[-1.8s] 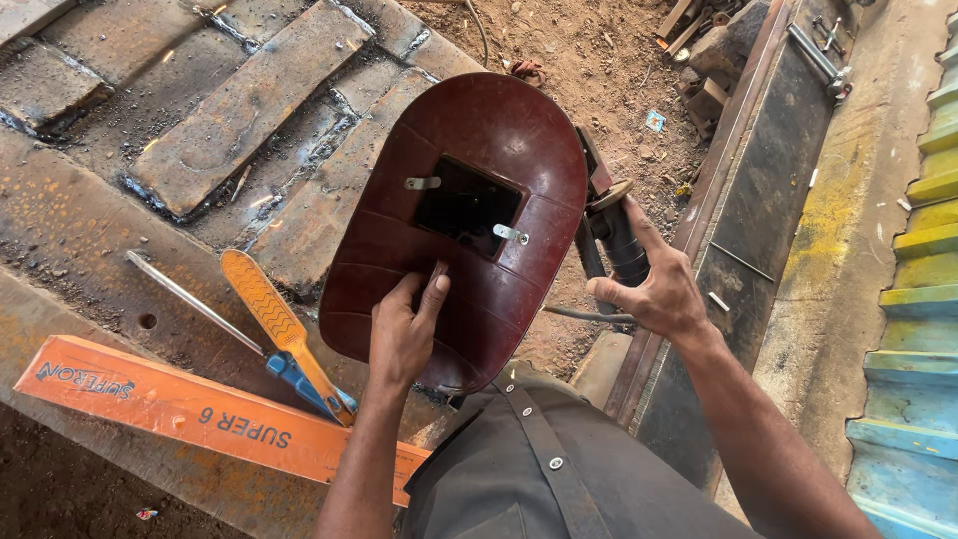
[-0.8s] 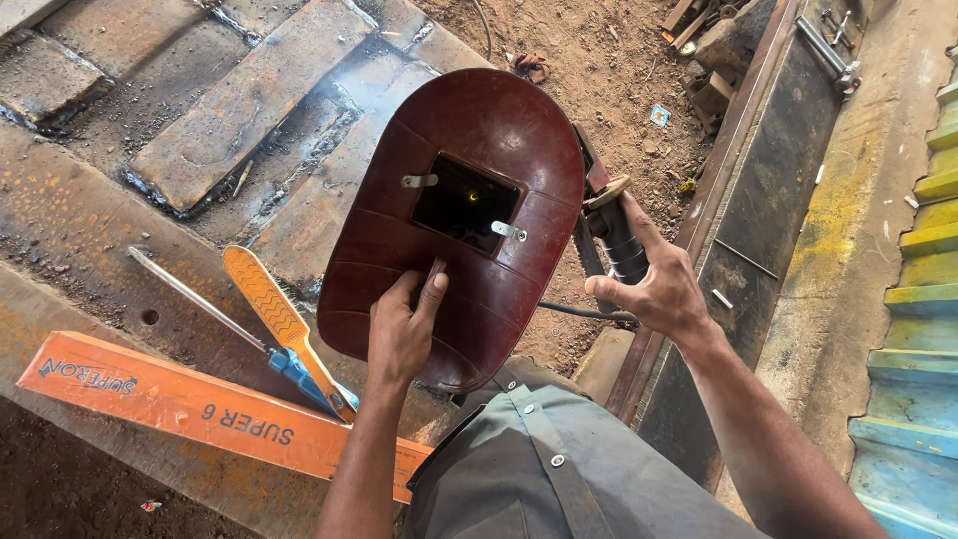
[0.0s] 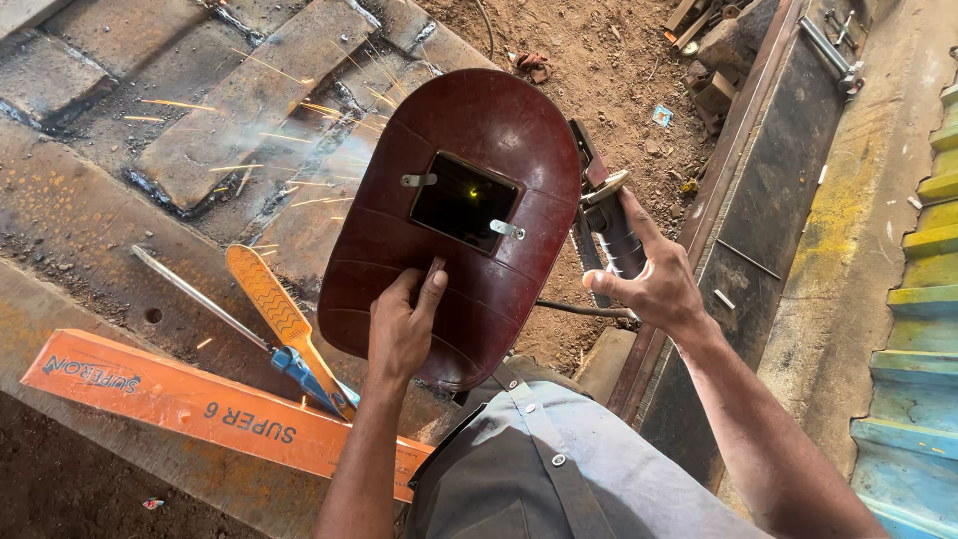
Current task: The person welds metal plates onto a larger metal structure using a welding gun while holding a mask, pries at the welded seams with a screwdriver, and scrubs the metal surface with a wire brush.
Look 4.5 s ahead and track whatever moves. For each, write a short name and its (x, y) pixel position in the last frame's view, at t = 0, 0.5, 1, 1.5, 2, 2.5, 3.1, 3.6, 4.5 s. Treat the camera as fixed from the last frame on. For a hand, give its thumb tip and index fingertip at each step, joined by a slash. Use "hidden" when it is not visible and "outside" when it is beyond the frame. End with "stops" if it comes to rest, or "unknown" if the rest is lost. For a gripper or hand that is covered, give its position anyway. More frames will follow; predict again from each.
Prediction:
black welding electrode holder: (611, 216) (600, 212) (604, 212) (602, 211) (596, 206) (599, 208) (592, 203) (589, 201) (585, 198)
right hand: (583, 281)/(625, 188) (574, 277)/(619, 185) (580, 277)/(622, 185) (576, 276)/(616, 185) (571, 273)/(612, 182) (573, 276)/(615, 184) (561, 266)/(604, 173) stops

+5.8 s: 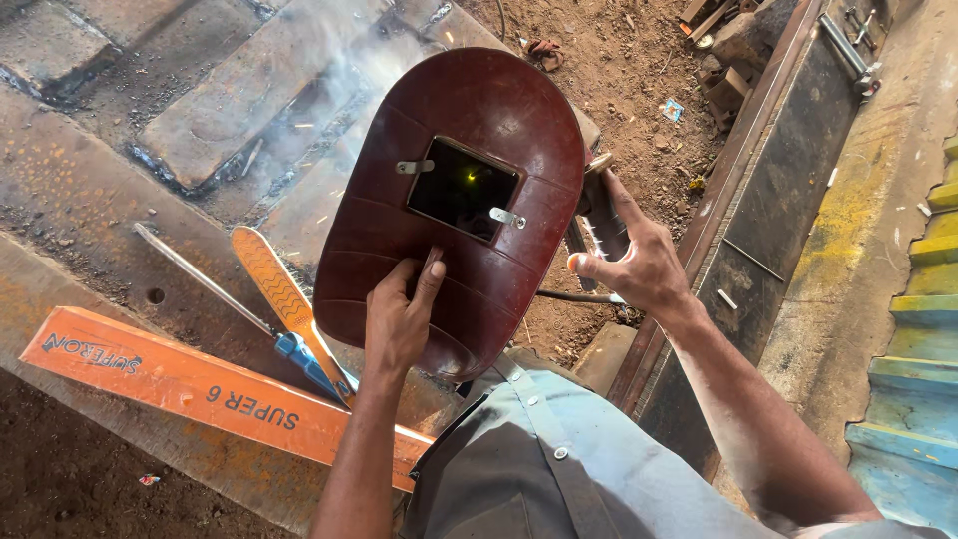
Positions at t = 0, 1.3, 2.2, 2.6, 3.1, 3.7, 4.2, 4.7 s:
dark red welding mask: (451, 213) (449, 213) (448, 213) (448, 213) (446, 213) (320, 178) (306, 175) (355, 183)
black welding electrode holder: (599, 196) (596, 196) (593, 194) (594, 191) (592, 191) (636, 159) (594, 185) (569, 197)
left hand: (441, 260)/(434, 279) (441, 261)/(434, 280) (441, 257)/(437, 276) (441, 256)/(437, 275) (442, 256)/(435, 274) (346, 231)/(369, 259) (326, 228)/(352, 259) (367, 227)/(380, 259)
right hand: (564, 259)/(609, 165) (560, 258)/(606, 165) (554, 255)/(600, 160) (553, 248)/(600, 151) (548, 248)/(595, 150) (594, 223)/(660, 127) (563, 245)/(615, 149) (536, 257)/(586, 154)

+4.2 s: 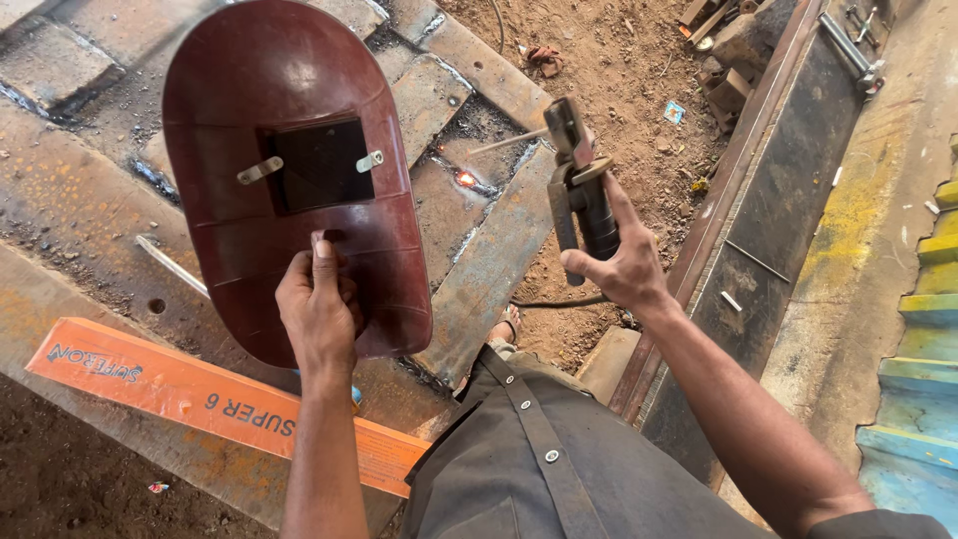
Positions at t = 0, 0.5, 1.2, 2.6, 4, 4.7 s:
dark red welding mask: (298, 183) (346, 189) (436, 214) (427, 214) stops
black welding electrode holder: (584, 187) (559, 199) (576, 212) (564, 206) stops
left hand: (318, 234)/(345, 264) (358, 232)/(373, 264) (431, 250)/(426, 266) stops
right hand: (553, 246)/(604, 150) (527, 259)/(575, 157) (530, 259)/(580, 160) (515, 248)/(566, 147) (508, 246)/(563, 142) (509, 243)/(560, 137)

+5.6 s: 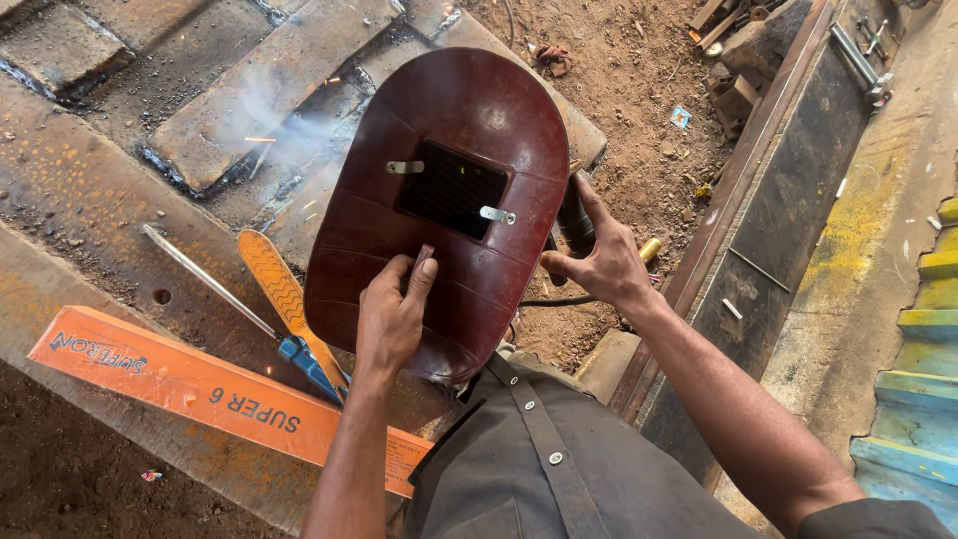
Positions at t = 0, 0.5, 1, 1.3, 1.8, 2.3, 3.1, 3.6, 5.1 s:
dark red welding mask: (437, 213) (439, 213) (437, 213) (438, 212) (438, 213) (409, 196) (299, 178) (413, 193) (442, 209)
black welding electrode holder: (575, 210) (576, 207) (574, 213) (572, 211) (574, 210) (566, 179) (559, 186) (560, 198) (572, 216)
left hand: (438, 247)/(434, 268) (440, 246)/(436, 269) (439, 247)/(433, 267) (439, 246)/(434, 267) (440, 245)/(434, 264) (412, 227)/(405, 231) (328, 223)/(347, 256) (418, 232)/(413, 248) (442, 245)/(438, 262)
right hand: (517, 252)/(571, 145) (517, 244)/(573, 137) (519, 249)/(560, 139) (523, 245)/(561, 135) (524, 244)/(561, 136) (528, 236)/(581, 131) (523, 245)/(573, 142) (510, 245)/(558, 137) (510, 232)/(547, 133)

